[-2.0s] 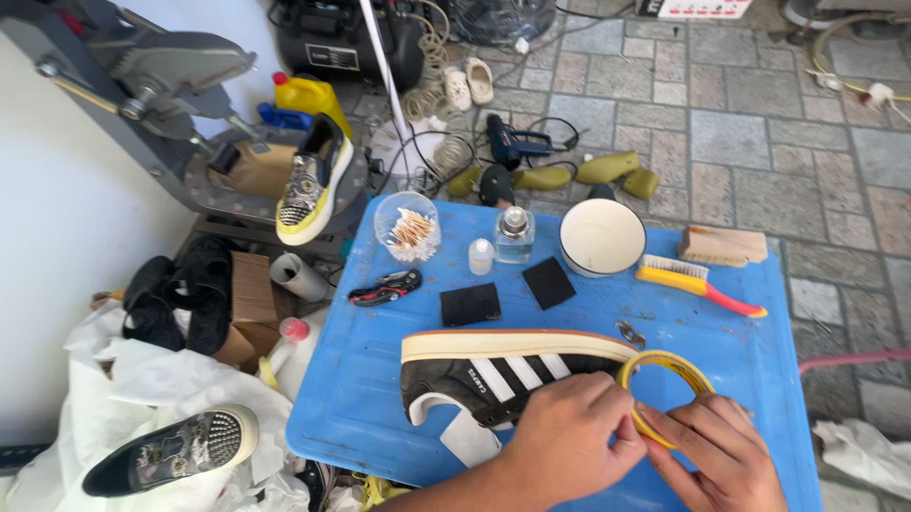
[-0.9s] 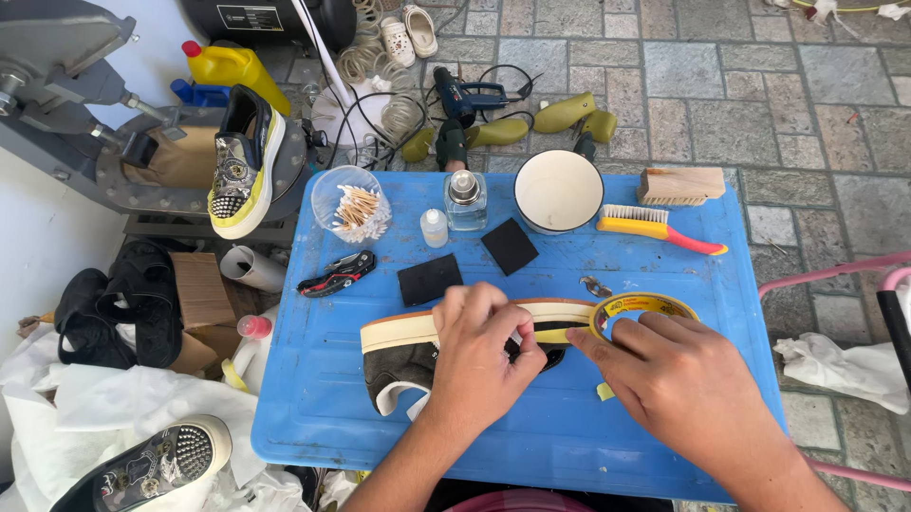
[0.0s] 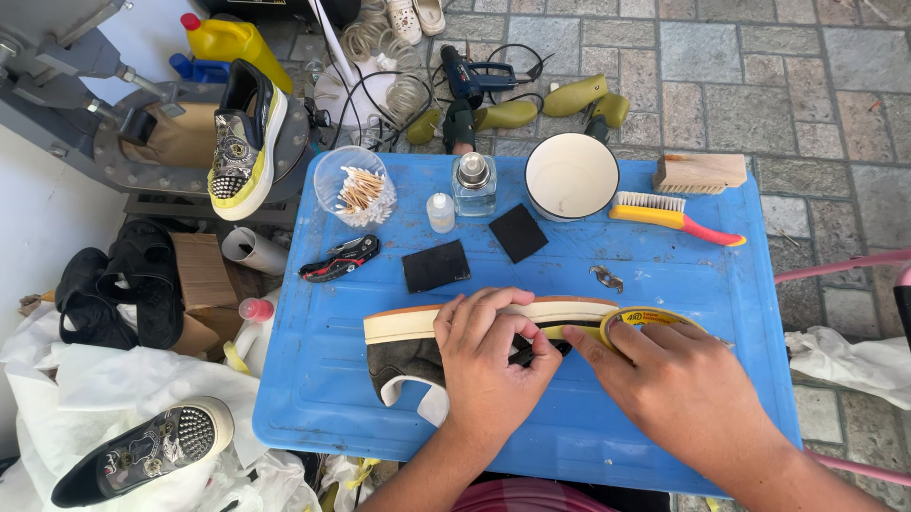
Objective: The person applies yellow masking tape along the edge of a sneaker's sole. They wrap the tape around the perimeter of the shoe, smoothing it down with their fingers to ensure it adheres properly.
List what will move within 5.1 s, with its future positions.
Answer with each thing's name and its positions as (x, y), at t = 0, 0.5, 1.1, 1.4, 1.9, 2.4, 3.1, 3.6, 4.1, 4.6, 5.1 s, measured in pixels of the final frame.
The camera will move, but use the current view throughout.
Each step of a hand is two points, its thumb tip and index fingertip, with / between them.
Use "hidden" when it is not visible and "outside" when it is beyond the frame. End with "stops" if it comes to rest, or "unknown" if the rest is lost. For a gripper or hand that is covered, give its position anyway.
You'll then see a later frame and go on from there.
yellow masking tape roll: (652, 336) (655, 330) (655, 334) (654, 337) (653, 339) (652, 337) (653, 339) (654, 339) (653, 340) (632, 355) hidden
left hand: (538, 338)/(527, 338) (536, 333)/(530, 335) (539, 332)/(530, 336) (539, 330)/(528, 336) (538, 332)/(526, 336) (530, 336)/(510, 361) (541, 327)/(532, 294) (537, 333)/(533, 293) (521, 326)/(532, 291) (409, 349)/(396, 297) (345, 324)/(403, 318)

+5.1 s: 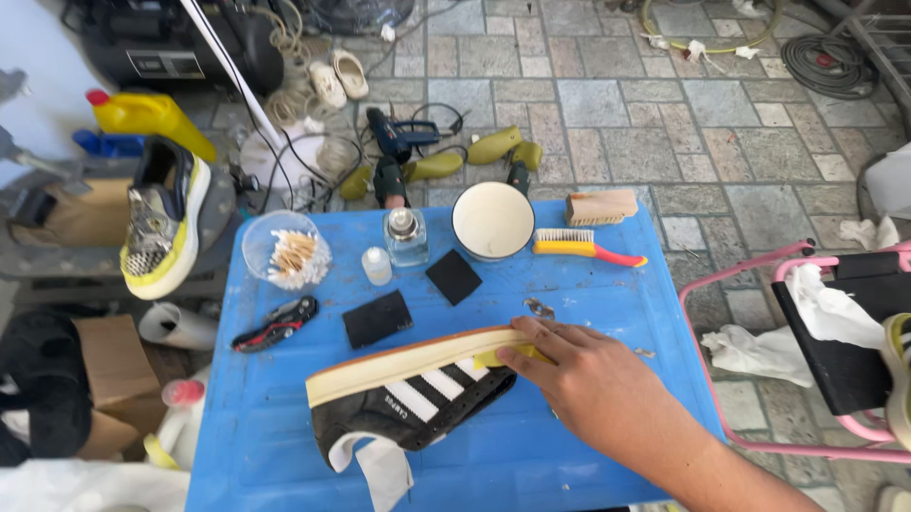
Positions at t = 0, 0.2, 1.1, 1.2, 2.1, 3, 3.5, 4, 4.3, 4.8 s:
yellow masking tape roll: hidden hidden (562, 362) (559, 364) (577, 359) (569, 363) (564, 376) (583, 357) stops
left hand: (290, 371)/(353, 356) (360, 418)/(355, 382) (471, 365)/(447, 315) (484, 360)/(463, 312) (481, 350)/(480, 316) (482, 351)/(480, 316) (496, 346)/(490, 315) (498, 346)/(490, 316) (496, 347)/(491, 316) (518, 341)/(501, 319)
right hand: (549, 382)/(509, 354) (565, 385)/(514, 344) (556, 402)/(513, 359) (545, 398)/(516, 359) (556, 397)/(518, 354) (537, 391)/(508, 348) (553, 400)/(527, 353) (557, 397)/(524, 347) (550, 390)/(521, 344) (546, 393)/(527, 347)

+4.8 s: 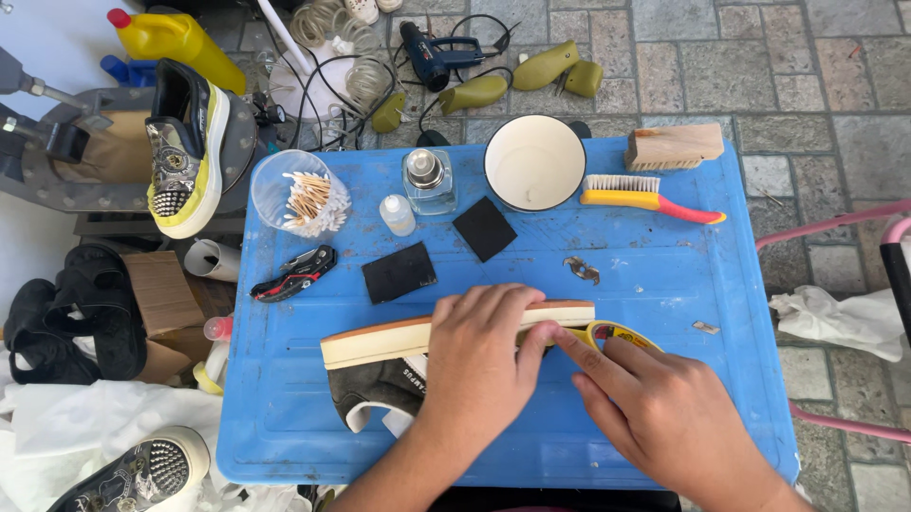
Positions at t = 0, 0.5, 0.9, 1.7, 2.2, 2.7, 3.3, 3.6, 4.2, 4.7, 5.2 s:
yellow masking tape roll: (626, 348) (639, 342) (644, 339) (637, 347) (631, 344) (628, 346) (631, 343) (635, 341) (630, 346) (629, 346) (622, 345)
left hand: (554, 326)/(537, 300) (552, 324)/(535, 298) (553, 324)/(536, 298) (551, 323)/(536, 297) (502, 342)/(534, 288) (508, 336)/(534, 290) (558, 326)/(572, 294) (555, 321)/(572, 292) (556, 324)/(572, 294) (552, 325)/(568, 296) (545, 329)/(569, 299)
right hand: (582, 384)/(565, 333) (607, 387)/(576, 330) (608, 386)/(571, 327) (603, 377)/(576, 326) (603, 375)/(576, 328) (601, 373)/(576, 327) (599, 370)/(580, 329) (593, 363)/(587, 329) stops

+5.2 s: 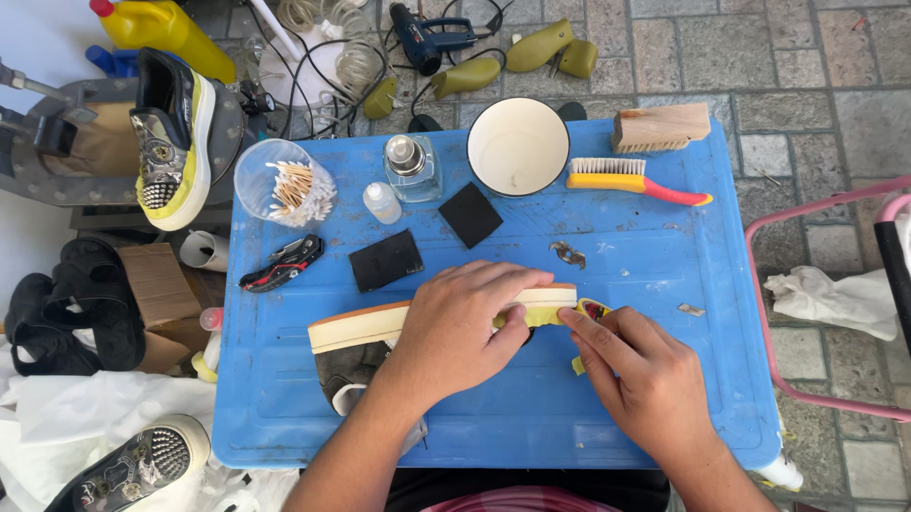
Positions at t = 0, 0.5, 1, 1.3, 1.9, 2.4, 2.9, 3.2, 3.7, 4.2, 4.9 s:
black sneaker with white stripes: (427, 338) (438, 348) (440, 345) (438, 344) (439, 365) (522, 511) (509, 509) (497, 505) (507, 510) outside outside
yellow masking tape roll: (601, 326) (598, 340) (601, 337) (600, 339) (622, 366) (730, 506) (663, 463) (653, 460) (675, 462) (671, 451) (664, 480)
left hand: (521, 312)/(545, 281) (545, 317)/(549, 287) (549, 318)/(561, 290) (567, 321)/(565, 282) (561, 354)/(578, 296) (577, 471)/(607, 383) (545, 467)/(580, 390) (549, 468)/(580, 385) (562, 485)/(587, 395) (566, 478)/(589, 403) (544, 473)/(575, 423)
right hand: (577, 343)/(568, 312) (569, 346)/(576, 317) (574, 343)/(575, 311) (574, 343)/(575, 311) (598, 382)/(624, 357) outside/(729, 457) (614, 410)/(643, 398) (621, 408)/(643, 405) (645, 411)/(676, 413) (641, 416)/(673, 415) (640, 429)/(684, 458)

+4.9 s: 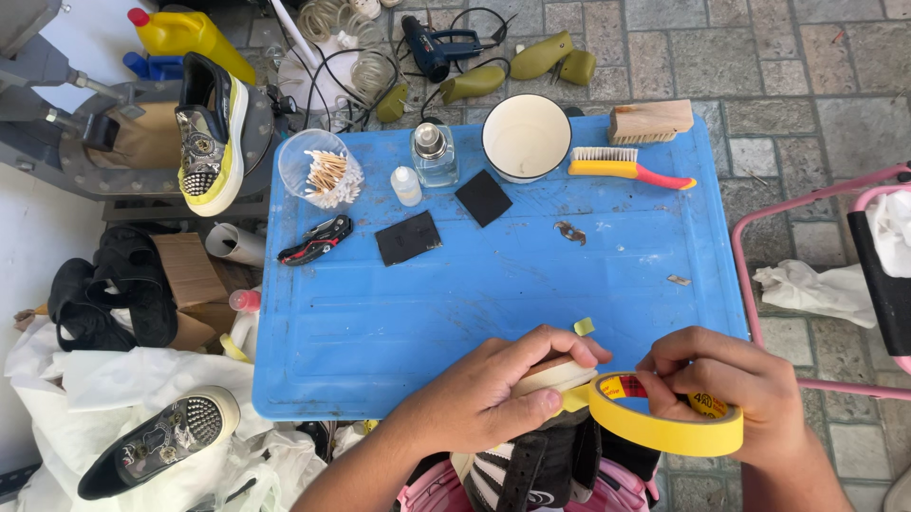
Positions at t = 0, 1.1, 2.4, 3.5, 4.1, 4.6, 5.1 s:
black sneaker with white stripes: (530, 444) (518, 440) (505, 433) stops
yellow masking tape roll: (665, 412) (648, 403) (621, 398) (619, 393) (622, 398) (620, 392) (619, 391)
left hand: (561, 396)/(588, 357) (550, 388)/(564, 354) (513, 373)/(532, 354) (534, 374)/(534, 357) (536, 374)/(533, 358) (536, 369)/(531, 353) (533, 349)/(535, 352)
right hand: (644, 372)/(683, 392) (629, 366)/(678, 387) (710, 432)/(670, 432) (702, 411)/(667, 425) (697, 423)/(673, 429) (693, 412)/(669, 426) (696, 400)/(670, 417)

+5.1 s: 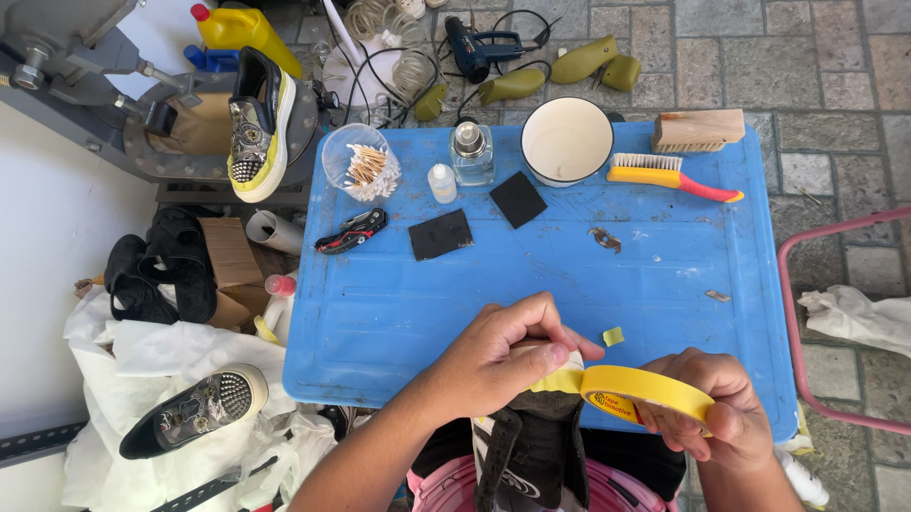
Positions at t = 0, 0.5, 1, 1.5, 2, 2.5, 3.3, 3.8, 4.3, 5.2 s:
black sneaker with white stripes: (531, 438) (528, 432) (521, 405) (519, 274) (586, 284) (570, 277) (540, 280) (524, 284) (520, 280) (536, 274)
yellow masking tape roll: (648, 398) (638, 384) (620, 358) (527, 222) (509, 354) (525, 371) (543, 357) (555, 356) (555, 356) (553, 345)
left hand: (561, 349)/(563, 352) (568, 361)/(553, 341) (546, 328)/(564, 263) (446, 228)/(426, 184) (465, 326)/(482, 305) (471, 352)/(478, 311) (474, 354)/(465, 302) (471, 351)/(467, 305) (461, 340)/(460, 301) (471, 335)/(467, 305)
right hand: (730, 412)/(700, 428) (728, 387)/(688, 407) (732, 417)/(650, 387) (555, 236)/(559, 205) (524, 330)/(525, 314) (527, 337)/(546, 342) (548, 321)/(568, 323) (559, 316)/(583, 321) (562, 318)/(583, 330) (567, 307)/(579, 321)

